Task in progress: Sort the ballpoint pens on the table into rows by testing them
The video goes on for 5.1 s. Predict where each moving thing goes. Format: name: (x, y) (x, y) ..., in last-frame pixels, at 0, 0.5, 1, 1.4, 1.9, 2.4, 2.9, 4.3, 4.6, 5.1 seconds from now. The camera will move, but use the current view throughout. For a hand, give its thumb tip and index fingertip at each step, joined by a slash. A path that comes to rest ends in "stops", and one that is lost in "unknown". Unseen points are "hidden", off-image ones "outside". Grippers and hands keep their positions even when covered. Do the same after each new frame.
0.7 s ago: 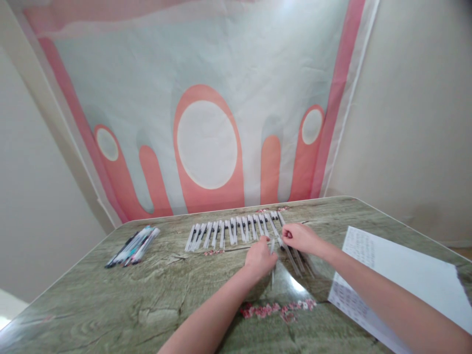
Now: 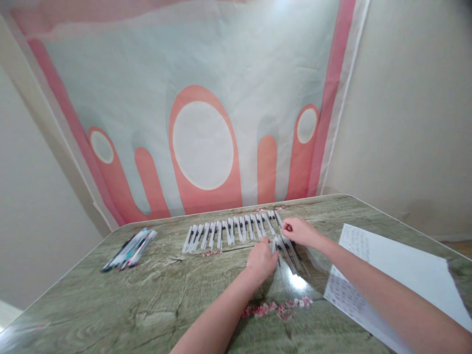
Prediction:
translucent white pen: hidden hidden hidden hidden hidden hidden hidden (166, 246) (166, 236) (248, 249)
bunch of assorted colored pens: (130, 250) (130, 250) (130, 250) (130, 250) (130, 250) (138, 249) (149, 250) (145, 252) stops
left hand: (276, 253)/(271, 244) (273, 252)/(273, 245) (214, 221)/(214, 218) (155, 240)/(152, 237) (148, 244)/(130, 244) (148, 245)/(131, 243) (161, 250)/(144, 245) (169, 247)/(167, 242) (168, 240)/(166, 242) (249, 243)/(251, 247)

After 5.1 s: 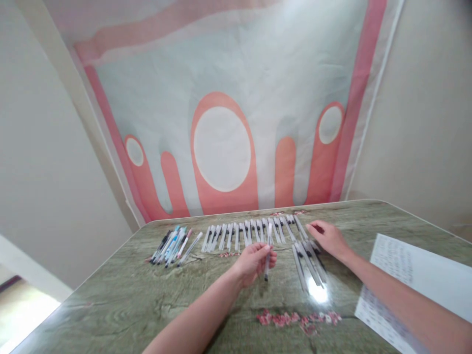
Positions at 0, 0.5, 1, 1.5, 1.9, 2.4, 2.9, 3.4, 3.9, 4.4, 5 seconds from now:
translucent white pen: (268, 252) (280, 270) (278, 276) stops
left hand: (269, 246)/(271, 250) (286, 252)/(291, 257) (285, 255)/(291, 263) (284, 255)/(290, 261) (281, 255)/(285, 255) (280, 255)/(284, 254) (277, 252)/(282, 253) (277, 252)/(281, 253) (283, 254)/(288, 258) (284, 255)/(290, 261) (278, 252)/(285, 255)
right hand: (309, 227)/(308, 231) (290, 241)/(286, 247) (286, 247)/(287, 256) (289, 241)/(288, 247) (291, 246)/(289, 245) (291, 246)/(289, 247) (292, 250)/(288, 246) (290, 249)/(287, 246) (285, 247)/(284, 252) (286, 247)/(287, 254) (293, 251)/(291, 254)

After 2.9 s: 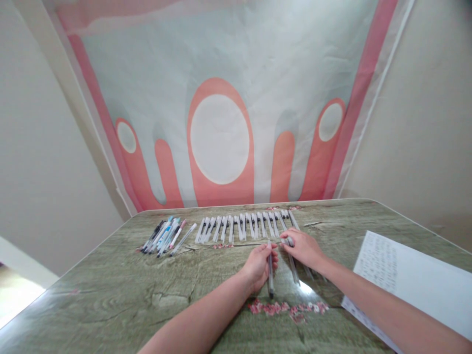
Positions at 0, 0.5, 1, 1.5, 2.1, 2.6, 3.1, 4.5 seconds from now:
translucent white pen: (271, 269) (270, 269) (272, 271) (273, 271) (272, 269) (272, 268) (274, 263) (260, 237)
left hand: (271, 245)/(275, 246) (270, 245)/(275, 246) (277, 247)/(281, 251) (277, 248)/(283, 254) (272, 245)/(279, 248) (272, 245)/(279, 248) (268, 241)/(271, 240) (260, 235)/(259, 238)
right hand: (285, 244)/(282, 239) (283, 243)/(280, 240) (279, 240)/(277, 245) (279, 240)/(280, 247) (286, 245)/(284, 247) (287, 247)/(285, 249) (285, 244)/(284, 248) (278, 242)/(280, 251)

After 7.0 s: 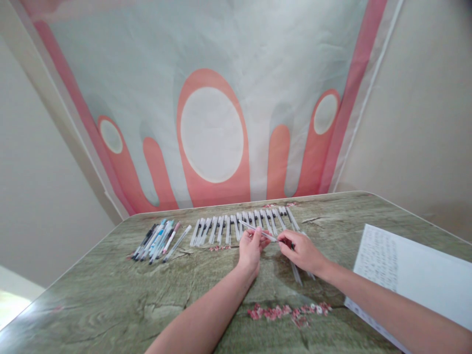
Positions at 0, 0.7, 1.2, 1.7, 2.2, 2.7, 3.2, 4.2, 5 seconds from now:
translucent white pen: (259, 231) (223, 215) (255, 228) (271, 252) (273, 252) (274, 250) (276, 256) (275, 262) (275, 262)
thin pen refill: hidden (260, 224) (272, 241) (274, 269) (273, 268) (283, 267) stops
left hand: (260, 229)/(258, 234) (228, 215)/(231, 219) (255, 225)/(257, 229) (279, 248)/(273, 240) (278, 254)/(274, 242) (278, 249)/(274, 240) (277, 256)/(273, 243) (261, 239)/(261, 231) (185, 233)/(182, 232)
right hand: (283, 245)/(279, 246) (283, 239)/(283, 245) (279, 249)/(279, 253) (283, 249)/(286, 247) (283, 244)/(285, 244) (286, 233)/(287, 239) (299, 220)/(299, 226) (298, 223)/(299, 228) (297, 225)/(298, 229)

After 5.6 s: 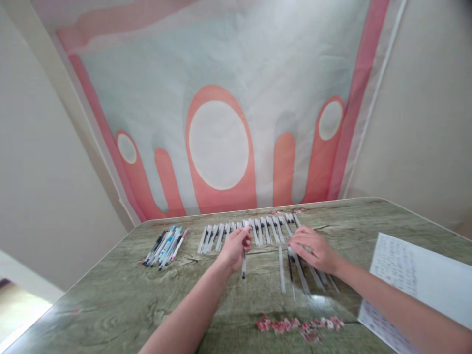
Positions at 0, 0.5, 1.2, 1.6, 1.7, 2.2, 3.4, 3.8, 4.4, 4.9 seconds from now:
translucent white pen: (282, 269) (289, 284) (295, 286) (292, 281) (289, 276) stops
translucent white pen: (245, 250) (265, 262) (265, 262) (264, 262) (264, 264) (270, 268) (267, 265) stops
left hand: (248, 227)/(249, 230) (265, 240)/(267, 240) (267, 242)/(270, 241) (266, 241)/(271, 242) (266, 240)/(271, 243) (275, 243)/(281, 248) (268, 245)/(271, 244) (270, 244)/(273, 245) (274, 245)/(278, 247) (276, 246)/(281, 250)
right hand: (295, 249)/(290, 252) (286, 278)/(284, 279) (286, 277)/(293, 282) (286, 265)/(289, 270) (286, 251)/(287, 256) (272, 235)/(277, 245) (277, 242)/(278, 243) (279, 243)/(278, 245) (275, 236)/(275, 241) (274, 236)/(278, 242)

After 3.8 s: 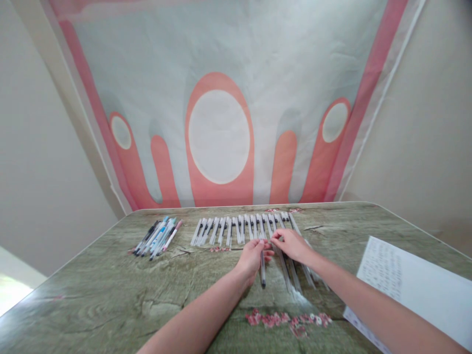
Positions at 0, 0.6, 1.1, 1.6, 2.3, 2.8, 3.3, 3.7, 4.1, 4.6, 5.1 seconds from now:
translucent white pen: (263, 263) (266, 263) (266, 260) (265, 260) (258, 258) (257, 259) (258, 259) (250, 240) (250, 238) (250, 230) (251, 230)
left hand: (265, 241)/(268, 242) (270, 242)/(273, 244) (272, 243)/(276, 247) (270, 241)/(276, 245) (260, 239)/(265, 238) (262, 239)/(266, 239) (262, 239)/(267, 239) (239, 226)/(241, 225) (241, 226)/(242, 225) (250, 228)/(249, 228) (250, 228)/(249, 229)
right hand: (273, 240)/(273, 242) (271, 232)/(270, 238) (271, 232)/(273, 239) (271, 231)/(272, 238) (277, 247)/(278, 250) (279, 251)/(277, 253) (281, 251)/(277, 253) (268, 248)/(273, 259) (265, 248)/(269, 258) (269, 238)/(271, 248) (270, 239)/(270, 246)

